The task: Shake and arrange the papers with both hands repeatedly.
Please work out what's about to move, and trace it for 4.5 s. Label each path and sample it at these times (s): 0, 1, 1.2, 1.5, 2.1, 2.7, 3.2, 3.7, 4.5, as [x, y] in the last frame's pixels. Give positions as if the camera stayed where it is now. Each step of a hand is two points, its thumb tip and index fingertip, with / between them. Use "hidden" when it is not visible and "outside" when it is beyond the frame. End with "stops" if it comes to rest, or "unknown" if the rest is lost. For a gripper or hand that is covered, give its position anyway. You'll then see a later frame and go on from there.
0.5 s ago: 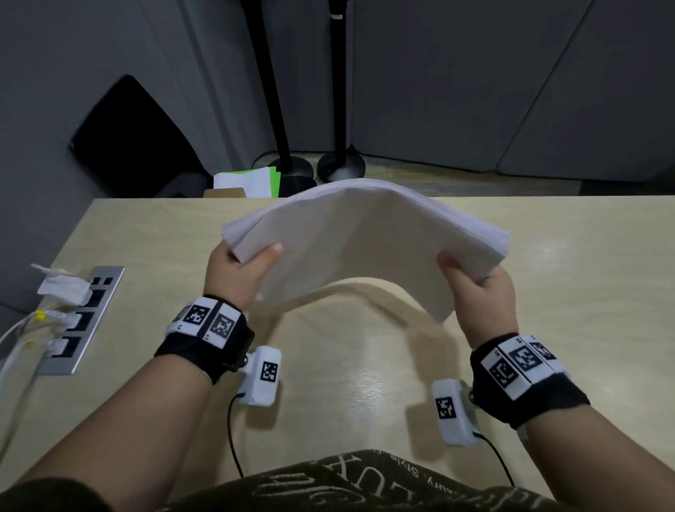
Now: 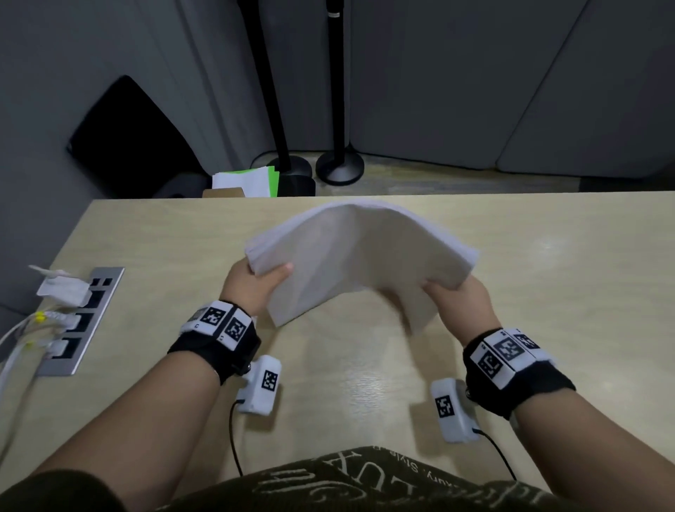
stack of white papers: [362, 254] [356, 251] [362, 241] [367, 231] [376, 232] [371, 233] [367, 227] [369, 229] [372, 250]
left hand: [299, 261]/[284, 251] [306, 213]/[323, 204] [296, 213]/[305, 196] [302, 217]/[303, 204] [306, 170]/[320, 153] [328, 230]/[328, 234] [310, 234]/[308, 237] [299, 231]/[307, 245] [270, 238]/[263, 236]
right hand: [425, 275]/[427, 270] [424, 249]/[438, 251] [423, 238]/[443, 223] [421, 234]/[426, 219] [448, 205]/[457, 162] [414, 239]/[413, 248] [426, 237]/[420, 238] [427, 233]/[490, 191] [450, 238]/[445, 251]

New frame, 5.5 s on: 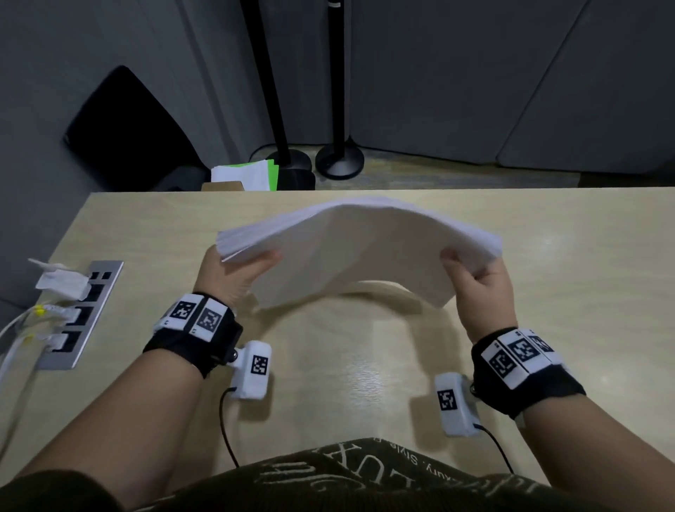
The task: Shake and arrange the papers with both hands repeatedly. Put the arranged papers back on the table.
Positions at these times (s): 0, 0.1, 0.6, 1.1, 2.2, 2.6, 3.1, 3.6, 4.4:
stack of white papers: [361, 245] [354, 252] [353, 272] [360, 239] [372, 228] [367, 225] [349, 250] [219, 301] [198, 316]
left hand: [285, 255]/[270, 232] [291, 266]/[275, 243] [358, 253]/[369, 209] [302, 199]/[315, 193] [316, 236]/[302, 210] [322, 260]/[321, 257] [299, 276]/[299, 267] [155, 307]/[165, 315] [140, 311]/[139, 319]
right hand: [446, 254]/[448, 237] [434, 261]/[435, 247] [427, 248]/[402, 233] [439, 232]/[451, 226] [425, 226]/[444, 197] [402, 274]/[400, 273] [381, 294]/[382, 283] [250, 320]/[258, 308] [223, 325]/[255, 325]

